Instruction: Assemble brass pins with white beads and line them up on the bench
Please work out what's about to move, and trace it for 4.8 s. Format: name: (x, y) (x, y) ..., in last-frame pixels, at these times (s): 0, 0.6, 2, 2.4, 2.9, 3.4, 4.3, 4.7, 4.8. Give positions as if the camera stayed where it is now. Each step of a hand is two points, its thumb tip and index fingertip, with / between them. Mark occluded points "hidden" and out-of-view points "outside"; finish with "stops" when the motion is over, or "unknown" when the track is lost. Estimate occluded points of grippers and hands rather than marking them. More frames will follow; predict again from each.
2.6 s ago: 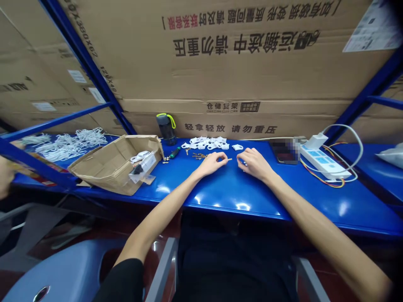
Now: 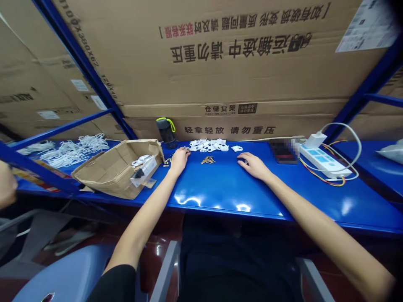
left hand: (188, 153)/(190, 154) (189, 154)/(190, 155) (189, 157)/(191, 155) (188, 155)/(190, 153) (187, 156)/(187, 154) (186, 157)/(187, 155) (175, 155)/(171, 154) (171, 149)/(171, 148) (177, 150)/(178, 151)

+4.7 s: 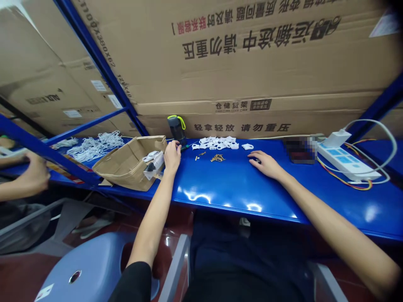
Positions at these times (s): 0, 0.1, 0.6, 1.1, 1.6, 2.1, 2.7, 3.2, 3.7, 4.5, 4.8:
pile of white plastic tabs: (219, 143) (219, 143) (219, 143) (219, 143) (219, 143) (219, 143) (222, 142) (233, 144) stops
left hand: (181, 146)/(181, 144) (188, 146)/(188, 147) (205, 152)/(204, 150) (201, 150)/(201, 150) (197, 147)/(196, 148) (196, 146)/(195, 146) (211, 143)/(209, 137) (225, 145)/(226, 140) (224, 138)/(227, 135) (230, 149)/(227, 135) (223, 138)/(222, 134)
right hand: (251, 160)/(247, 158) (250, 160)/(247, 157) (250, 160)/(246, 157) (251, 160)/(246, 160) (252, 160)/(247, 161) (253, 159)/(248, 159) (260, 144)/(254, 143) (250, 147)/(245, 145) (252, 145)/(248, 143) (256, 140)/(252, 140) (256, 140)/(252, 141)

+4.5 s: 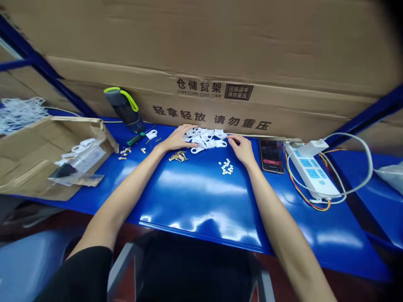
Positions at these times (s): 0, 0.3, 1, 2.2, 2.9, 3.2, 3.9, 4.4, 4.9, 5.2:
pile of white plastic tabs: (206, 138) (204, 140) (197, 143) stops
left hand: (198, 146)/(199, 127) (191, 130)/(192, 124) (176, 138)/(179, 138) (174, 141)/(169, 146) (169, 136)/(162, 140) (174, 141)/(168, 149) (185, 161)/(188, 155) (185, 159)/(190, 155) (182, 152)/(185, 152) (182, 151)/(184, 152)
right hand: (230, 138)/(226, 137) (230, 139)/(226, 138) (239, 145)/(237, 142) (248, 150)/(241, 151) (252, 144)/(250, 141) (248, 144)/(245, 146) (248, 148)/(239, 155) (246, 161)/(246, 165) (249, 157)/(245, 157) (249, 159)/(248, 158)

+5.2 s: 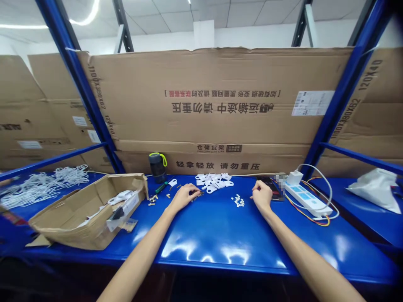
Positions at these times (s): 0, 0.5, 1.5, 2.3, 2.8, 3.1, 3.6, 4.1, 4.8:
brass pin: hidden hidden (213, 187) (220, 190) (225, 193) stops
left hand: (200, 192)/(201, 193) (201, 190)/(200, 190) (213, 187)/(214, 188) (218, 191)/(219, 193) (220, 193)/(221, 193) stops
right hand: (253, 191)/(253, 190) (243, 190)/(238, 191) (233, 192)/(231, 192) (230, 194)/(229, 193) stops

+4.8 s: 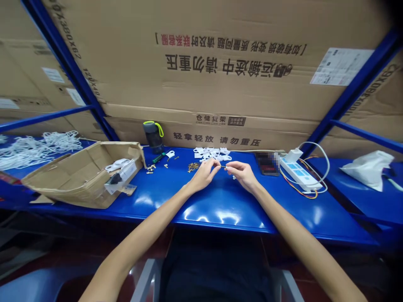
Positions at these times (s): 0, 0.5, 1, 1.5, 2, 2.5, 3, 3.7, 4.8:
brass pin: (223, 166) (223, 168) (222, 166) (223, 168) (223, 168) (223, 168) (221, 169) (215, 178) (209, 179)
small white bead: (225, 169) (225, 169) (224, 167) (223, 168) (223, 168) (223, 168) (222, 169) (216, 178) (209, 179)
left hand: (221, 167)/(221, 168) (221, 167)/(222, 169) (221, 167)/(221, 167) (222, 168)/(222, 169) (222, 169)/(221, 169) (221, 169)/(221, 169) (221, 169)/(221, 170) (214, 179)/(213, 178) (207, 180)/(207, 180)
right hand: (227, 169)/(226, 166) (227, 169)/(224, 166) (224, 168)/(224, 164) (224, 169)/(223, 167) (224, 169)/(222, 168) (224, 169)/(222, 168) (224, 169)/(222, 170) (217, 178)/(217, 180) (212, 180)/(212, 180)

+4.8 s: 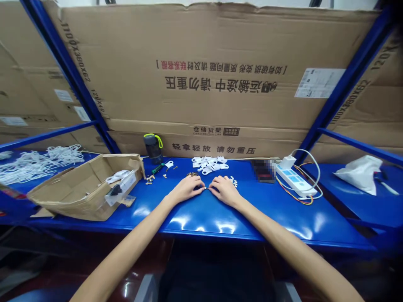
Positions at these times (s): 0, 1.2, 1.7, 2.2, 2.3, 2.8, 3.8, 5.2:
brass pin: hidden hidden hidden hidden hidden (200, 176) (216, 178) (216, 180)
left hand: (205, 189)/(204, 189) (196, 181)/(196, 181) (196, 178)/(195, 178) (197, 177)/(196, 178) (198, 177)/(198, 177) (200, 176)/(199, 177) (215, 182)/(214, 177) (215, 182)/(215, 181)
right hand: (209, 188)/(210, 189) (230, 186)/(229, 186) (232, 184)/(232, 185) (232, 184)/(232, 185) (232, 183)/(232, 185) (232, 184)/(231, 184) (220, 181)/(219, 182) (219, 182)/(218, 183)

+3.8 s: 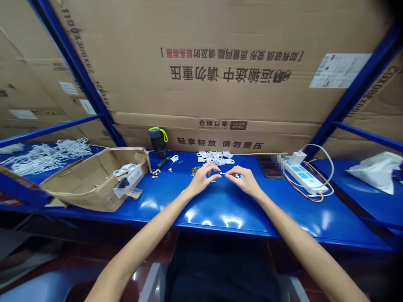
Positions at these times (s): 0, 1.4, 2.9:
right hand: (226, 175)/(225, 177) (225, 176)/(223, 178) (235, 172)/(233, 174)

